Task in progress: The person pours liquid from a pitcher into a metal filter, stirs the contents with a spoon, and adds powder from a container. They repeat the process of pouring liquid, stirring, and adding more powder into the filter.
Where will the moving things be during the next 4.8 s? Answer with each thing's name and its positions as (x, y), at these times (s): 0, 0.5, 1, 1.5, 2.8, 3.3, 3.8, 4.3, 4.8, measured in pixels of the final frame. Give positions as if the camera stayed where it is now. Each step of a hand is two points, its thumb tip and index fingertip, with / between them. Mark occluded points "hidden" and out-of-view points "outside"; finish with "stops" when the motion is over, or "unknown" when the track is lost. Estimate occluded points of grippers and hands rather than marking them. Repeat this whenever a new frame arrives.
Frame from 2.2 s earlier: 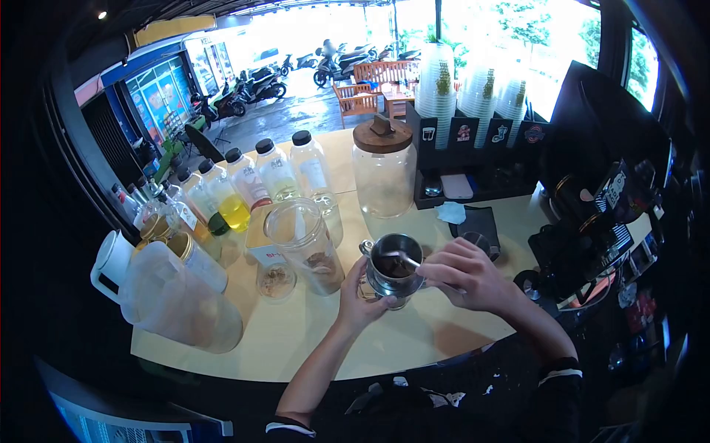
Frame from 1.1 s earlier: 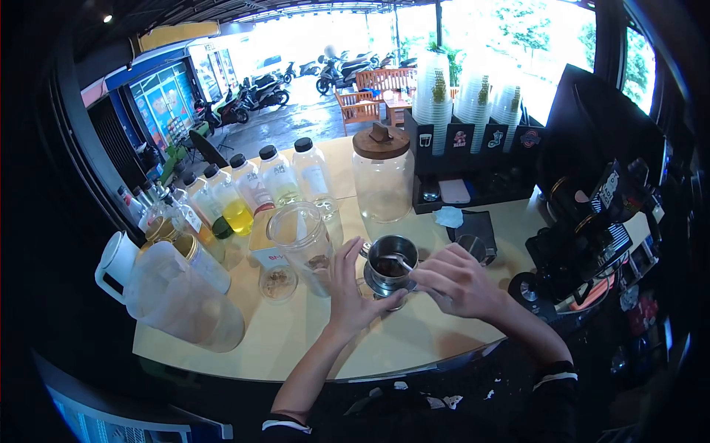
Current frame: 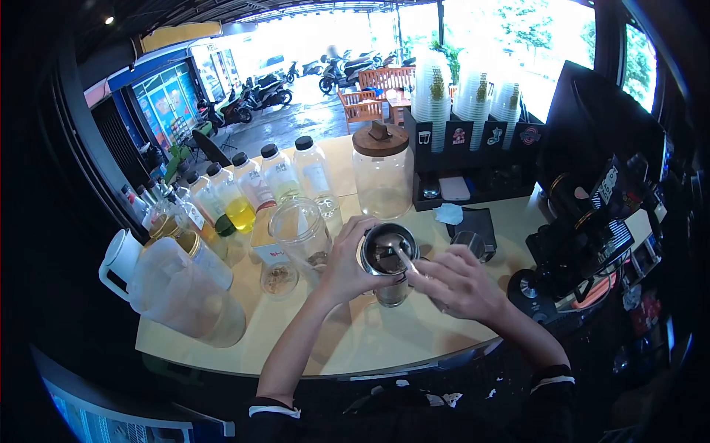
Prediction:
metal spoon: (409, 265) (416, 253) (422, 262) (428, 246) (416, 263) (426, 258) (423, 271) (417, 264) (410, 266)
left hand: (397, 273)/(382, 222) (388, 273)/(387, 215) (385, 272)/(390, 214) (382, 274)/(393, 218) (398, 270)/(390, 214) (402, 271)/(394, 214) (400, 270)/(393, 212) (396, 269)/(389, 210) (392, 272)/(384, 212)
right hand: (427, 284)/(414, 269) (435, 276)/(421, 259) (430, 281)/(424, 265) (441, 246)/(432, 248) (432, 281)/(420, 266) (435, 277)/(426, 260) (434, 289)/(423, 271) (434, 275)/(422, 264) (426, 286)/(413, 270)

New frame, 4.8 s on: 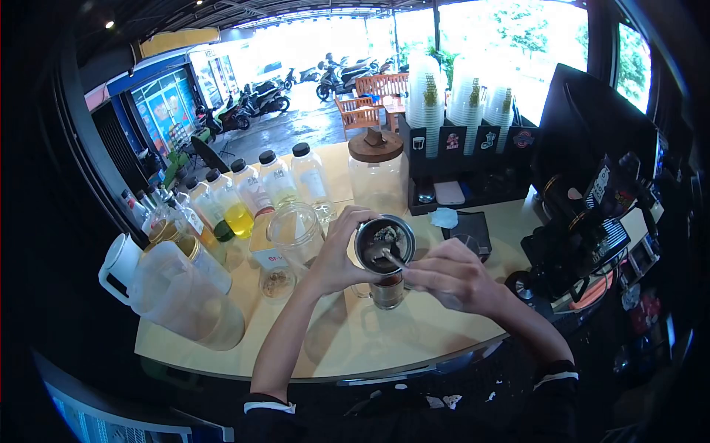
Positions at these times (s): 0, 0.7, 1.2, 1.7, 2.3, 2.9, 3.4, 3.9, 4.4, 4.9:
round metal drip filter: (384, 246) (384, 250) (384, 252) (386, 254) (382, 248) (386, 248) (384, 250) (386, 256) (385, 262) (385, 262)
metal spoon: (404, 267) (427, 257) (425, 247) (422, 246) (422, 260) (410, 271) (405, 274) (414, 248) (402, 248) (375, 224)
left hand: (386, 273)/(378, 215) (385, 277)/(382, 218) (381, 276)/(383, 222) (384, 280)/(388, 227) (382, 273)/(380, 219) (388, 274)/(383, 220) (386, 276)/(380, 222) (391, 277)/(380, 229) (390, 262)/(385, 219) (381, 230)/(374, 227)
right hand: (419, 286)/(406, 270) (428, 264)/(418, 256) (426, 251)/(418, 251) (425, 239)/(419, 247) (421, 270)/(411, 254) (414, 283)/(405, 267) (413, 283)/(402, 269) (417, 258)/(414, 244) (406, 256)/(403, 245) (479, 226)/(477, 215)

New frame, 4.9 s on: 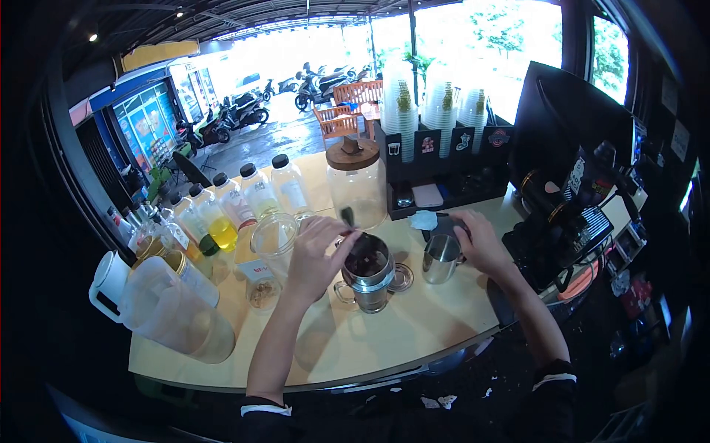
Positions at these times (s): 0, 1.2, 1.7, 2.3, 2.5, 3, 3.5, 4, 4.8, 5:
metal spoon: (353, 229) (322, 225) (318, 222) (320, 221) (321, 220) (316, 221) stops
small stainless steel pitcher: (440, 258) (391, 217) (353, 219) (348, 221) (350, 222) (361, 220) (356, 219) (367, 214) (357, 223) (356, 220)
left hand: (360, 235)/(352, 232) (327, 223)/(320, 224) (323, 220)/(317, 218) (327, 219)/(319, 219) (328, 218)/(320, 218) (321, 219)/(314, 221) (317, 219)/(311, 219) (319, 221)/(313, 221) stops
right hand: (457, 225)/(454, 215) (409, 195)/(423, 195) (372, 205)/(385, 193) (366, 209)/(378, 195) (365, 211)/(378, 198) (376, 207)/(385, 192) (367, 202)/(382, 191) (376, 198)/(390, 186) (370, 208)/(380, 194) (370, 207)/(380, 193)

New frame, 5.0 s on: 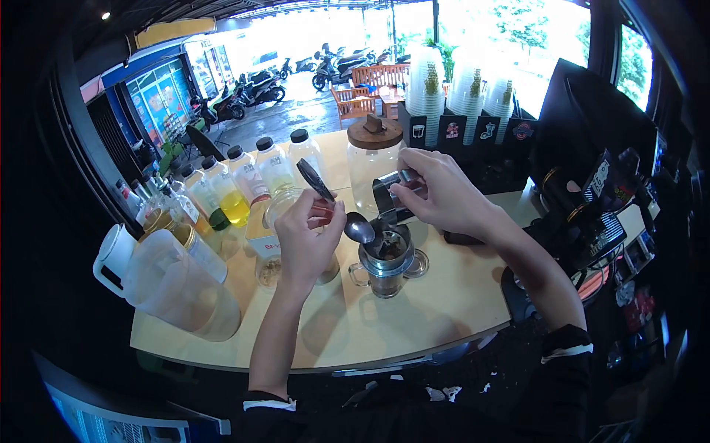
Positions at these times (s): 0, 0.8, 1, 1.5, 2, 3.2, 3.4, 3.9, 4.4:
small stainless steel pitcher: (399, 197) (420, 199) (416, 195) (416, 198) (396, 204) (400, 202) (392, 208) (402, 225) (423, 209)
right hand: (398, 187)/(410, 173) (421, 189)/(432, 177) (415, 185)/(425, 171) (418, 190)/(428, 176) (396, 195)/(409, 181) (400, 193)/(412, 180) (391, 196)/(405, 185) (399, 221)/(412, 206) (423, 202)/(434, 189)

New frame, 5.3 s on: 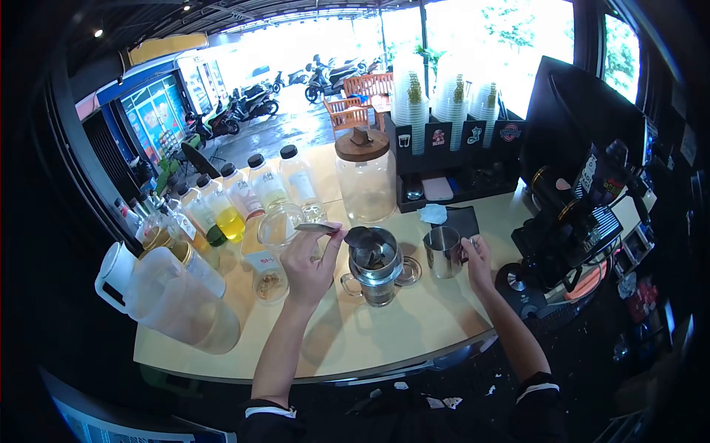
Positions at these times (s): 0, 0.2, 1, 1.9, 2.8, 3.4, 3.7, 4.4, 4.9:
round metal drip filter: (375, 257) (375, 257) (374, 253) (373, 245) (368, 242) (375, 243) stops
metal spoon: (337, 231) (340, 232) (393, 244) (402, 246) (408, 242) (402, 244) (398, 252) (404, 244) (402, 249)
left hand: (341, 231)/(335, 223) (343, 231)/(335, 225) (383, 274)/(356, 216) (370, 265)/(369, 216) (364, 267)/(365, 215) (368, 267)/(374, 218) stops
right hand: (462, 235)/(467, 245) (463, 240)/(464, 247) (400, 257)/(394, 242) (418, 249)/(408, 246) (421, 234)/(409, 239) (416, 236)/(402, 243) (409, 249)/(400, 250) (415, 243)/(402, 244) (413, 248)/(400, 249)

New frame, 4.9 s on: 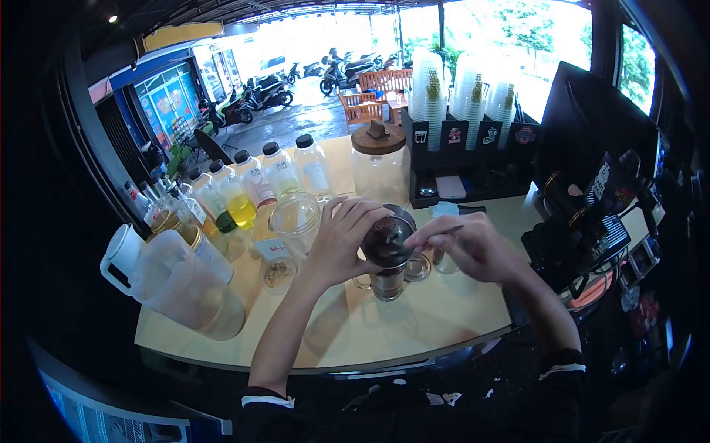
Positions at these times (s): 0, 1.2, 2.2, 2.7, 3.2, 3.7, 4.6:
metal spoon: (417, 243) (419, 225) (427, 215) (426, 222) (418, 228) (416, 230) (425, 221)
right hand: (428, 242)/(416, 242) (429, 207)/(420, 216) (433, 191)/(425, 200) (430, 201)/(421, 207) (419, 216)/(412, 220) (417, 214)/(410, 219) (435, 197)/(424, 202)

